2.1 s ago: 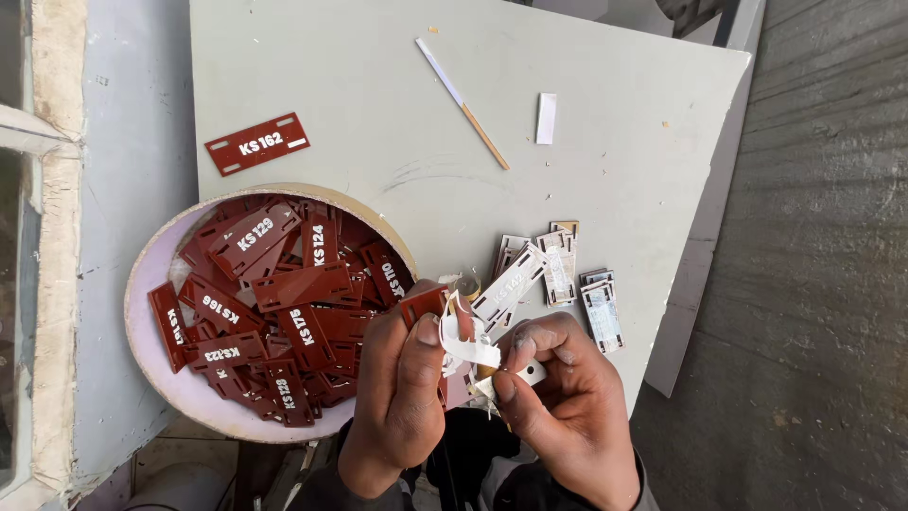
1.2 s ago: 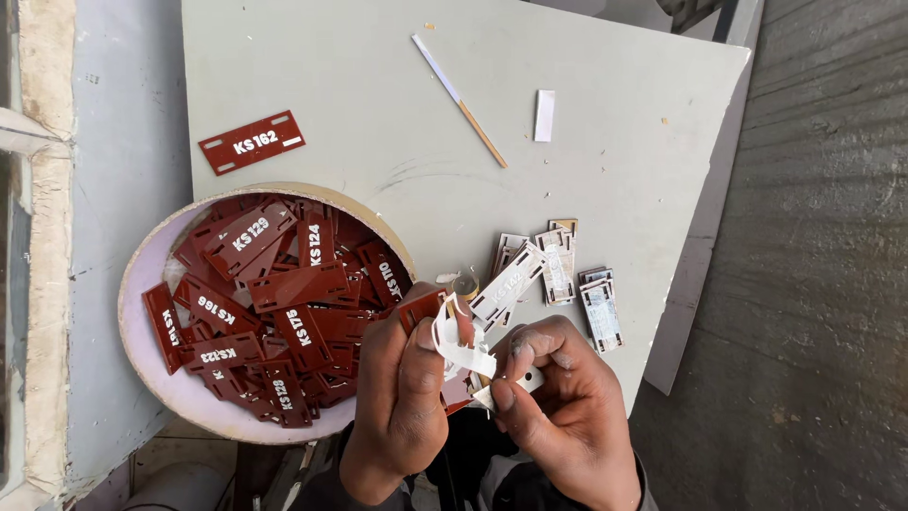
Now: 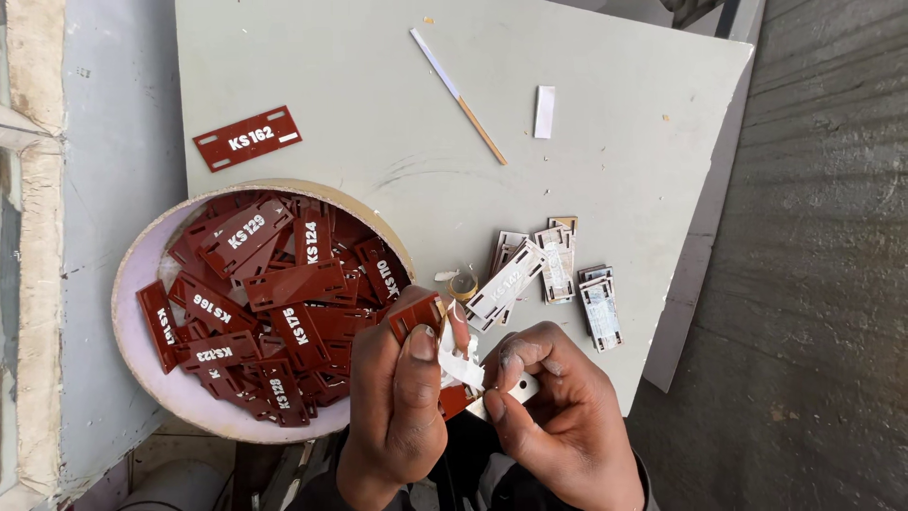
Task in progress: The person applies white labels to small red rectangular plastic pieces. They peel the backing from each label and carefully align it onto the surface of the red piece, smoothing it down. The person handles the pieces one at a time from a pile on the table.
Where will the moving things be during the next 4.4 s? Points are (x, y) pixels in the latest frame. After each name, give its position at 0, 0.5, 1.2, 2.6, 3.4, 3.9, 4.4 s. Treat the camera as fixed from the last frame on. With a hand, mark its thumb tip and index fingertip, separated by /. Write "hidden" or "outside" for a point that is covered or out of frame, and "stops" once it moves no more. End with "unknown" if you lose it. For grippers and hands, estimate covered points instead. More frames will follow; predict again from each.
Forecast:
red plastic tag marked KS 126: (430, 352) (435, 352) (435, 351) (441, 344) (448, 336) (489, 356) (433, 329)
torn white and tan backing paper: (458, 359) (461, 359) (461, 357) (476, 334) (477, 312) (527, 334) (573, 307)
left hand: (427, 335)/(463, 349) (429, 335)/(466, 350) (428, 333)/(468, 350) (423, 328)/(460, 307) (451, 311)/(465, 332) (498, 352)/(500, 350) (429, 311)/(458, 319)
right hand: (488, 395)/(507, 388) (487, 390)/(503, 383) (484, 387)/(501, 382) (476, 389)/(481, 365) (655, 312)/(652, 272) (516, 344)/(519, 314) (606, 317)/(603, 289)

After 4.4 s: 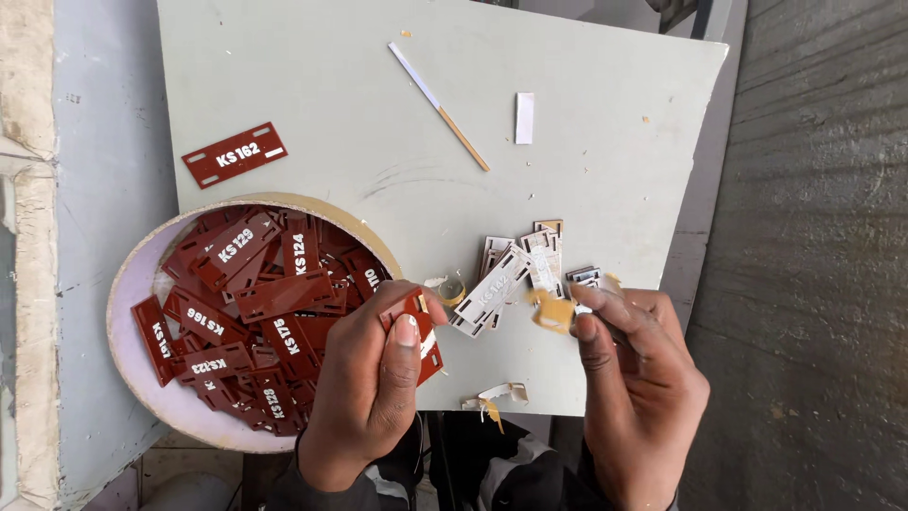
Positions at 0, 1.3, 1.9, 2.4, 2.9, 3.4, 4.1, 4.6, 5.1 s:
red plastic tag marked KS 126: (413, 338) (454, 354) (455, 356) (428, 342) (434, 348) (443, 351) (445, 361) (461, 382) (455, 382)
torn white and tan backing paper: (553, 311) hidden hidden hidden hidden hidden (490, 399) (502, 406) (489, 401)
left hand: (406, 321)/(439, 327) (461, 352)/(496, 280) (464, 358)/(488, 283) (427, 331)/(453, 262) (420, 334)/(467, 268) (440, 334)/(475, 257) (443, 339)/(486, 282) (469, 366)/(512, 297) (463, 368)/(513, 305)
right hand: (585, 320)/(582, 292) (474, 358)/(484, 363) (477, 358)/(485, 359) (494, 360)/(496, 364) (495, 344)/(497, 314) (456, 359)/(482, 326) (509, 372)/(527, 341) (510, 372)/(510, 365) (505, 368)/(511, 360)

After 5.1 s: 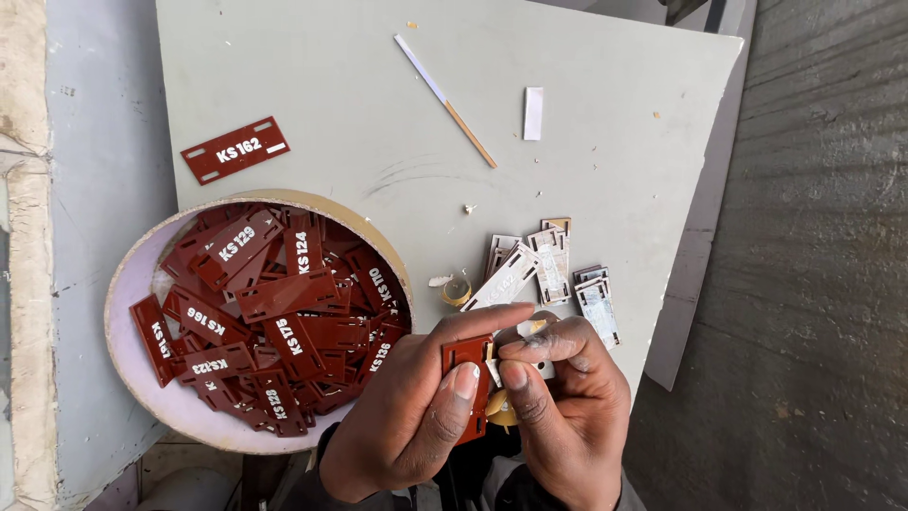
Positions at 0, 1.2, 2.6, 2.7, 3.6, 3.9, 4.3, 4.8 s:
red plastic tag marked KS 126: (465, 386) (477, 392) (464, 360) (463, 349) (474, 339) stops
small metal utility blade: (519, 370) (548, 334) hidden hidden hidden hidden hidden hidden
torn white and tan backing paper: (502, 407) (525, 392) (518, 283) (512, 281) (451, 254) stops
left hand: (475, 373)/(524, 307) (486, 383)/(538, 302) (461, 324)/(517, 274) (453, 314)/(503, 261) (475, 331)/(491, 249) (478, 339)/(496, 257) (476, 338)/(489, 247) (476, 333)/(489, 246)
right hand: (516, 371)/(520, 363) (561, 341)/(569, 298) (542, 318)/(549, 293) (537, 313)/(566, 360) (487, 341)/(492, 340) (489, 342)/(495, 342) (502, 337)/(502, 353) (503, 332)/(504, 351)

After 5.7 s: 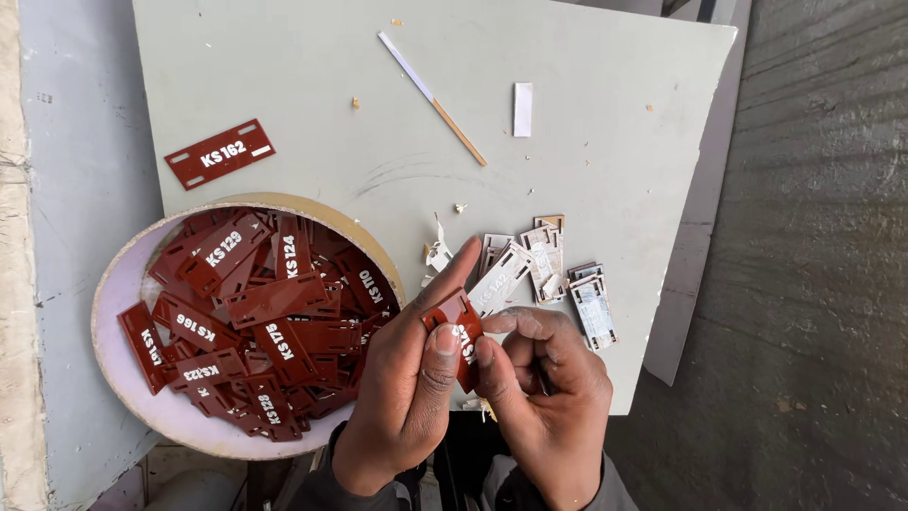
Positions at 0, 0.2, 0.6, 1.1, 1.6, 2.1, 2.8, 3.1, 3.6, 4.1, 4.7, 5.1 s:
red plastic tag marked KS 126: (458, 339) (460, 338) (454, 336) (438, 331) (445, 332) (454, 344) (499, 333) (487, 326) (454, 326) (448, 337) stops
small metal utility blade: hidden hidden hidden hidden hidden hidden hidden hidden (552, 332) (518, 341) (512, 346) (510, 346)
left hand: (448, 331)/(467, 243) (453, 333)/(468, 249) (444, 327)/(459, 245) (425, 319)/(434, 241) (431, 318)/(450, 237) (431, 335)/(472, 255) (497, 370)/(500, 274) (495, 344)/(495, 299) (463, 347)/(461, 299) (425, 352)/(451, 313) (443, 360)/(445, 320) (438, 362)/(443, 319)
right hand: (485, 345)/(491, 330) (474, 348)/(491, 325) (482, 346)/(493, 336) (459, 360)/(455, 345) (471, 355)/(462, 348) (480, 342)/(490, 336) (542, 320)/(550, 308) (535, 320)/(532, 314) (561, 328)/(524, 307) (523, 367)/(531, 330) (513, 360)/(521, 332) (510, 360)/(519, 336)

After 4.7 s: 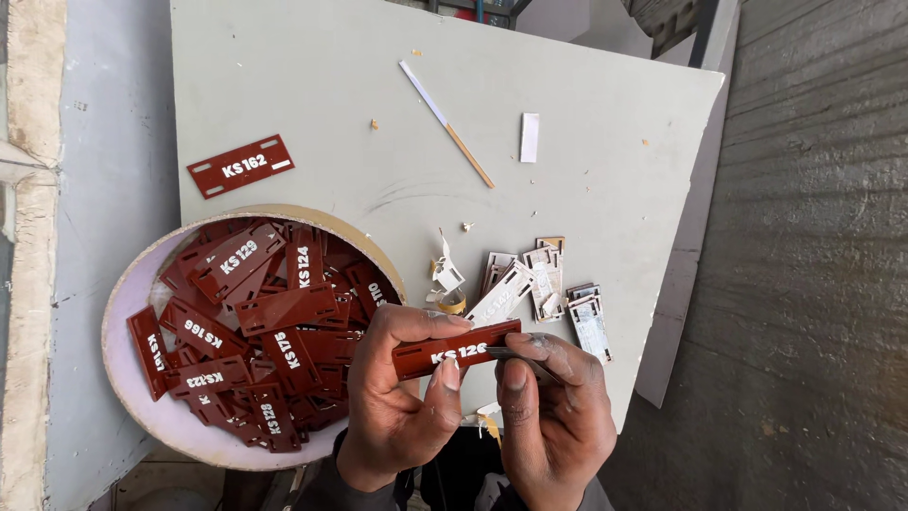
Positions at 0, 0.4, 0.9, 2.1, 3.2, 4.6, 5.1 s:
left hand: (451, 368)/(453, 329) (447, 368)/(451, 328) (443, 383)/(457, 331) (464, 369)/(462, 331) (468, 370)/(463, 330) (468, 366)/(461, 329) (480, 368)/(465, 328)
right hand: (516, 370)/(524, 343) (513, 370)/(521, 347) (520, 371)/(525, 349) (534, 367)/(544, 355) (539, 362)/(545, 351) (534, 359)/(541, 350) (545, 363)/(551, 351)

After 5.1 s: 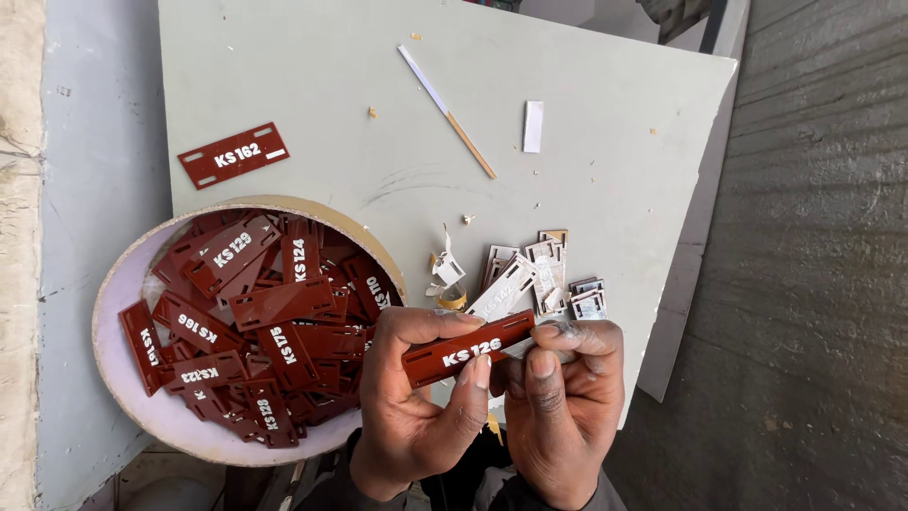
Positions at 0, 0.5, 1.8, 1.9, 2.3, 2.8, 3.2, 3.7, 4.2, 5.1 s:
red plastic tag marked KS 126: (470, 349) (467, 329) (278, 285) (262, 281) stops
small metal utility blade: (524, 348) hidden hidden hidden (637, 288) (593, 281) (553, 274) (566, 291) (563, 325) (568, 323)
plastic tag covered in white paper: (502, 292) (502, 292) (502, 292) (502, 292) (502, 294) (480, 289) (493, 295) (483, 317) (509, 346) (512, 347)
left hand: (478, 365)/(462, 324) (472, 347)/(461, 311) (395, 321)/(346, 263) (500, 316)/(479, 272) (520, 317)/(510, 271) (495, 285)/(490, 276) (483, 281)/(488, 277) (497, 303)/(494, 289) (523, 338)/(517, 312) (525, 345)/(518, 316)
right hand: (545, 361)/(551, 348) (521, 336)/(523, 297) (664, 303)/(609, 286) (656, 300)/(616, 270) (640, 295)/(668, 239) (602, 286)/(582, 269) (559, 282)/(542, 263) (575, 300)/(569, 295) (577, 341)/(572, 327) (582, 342)/(576, 332)

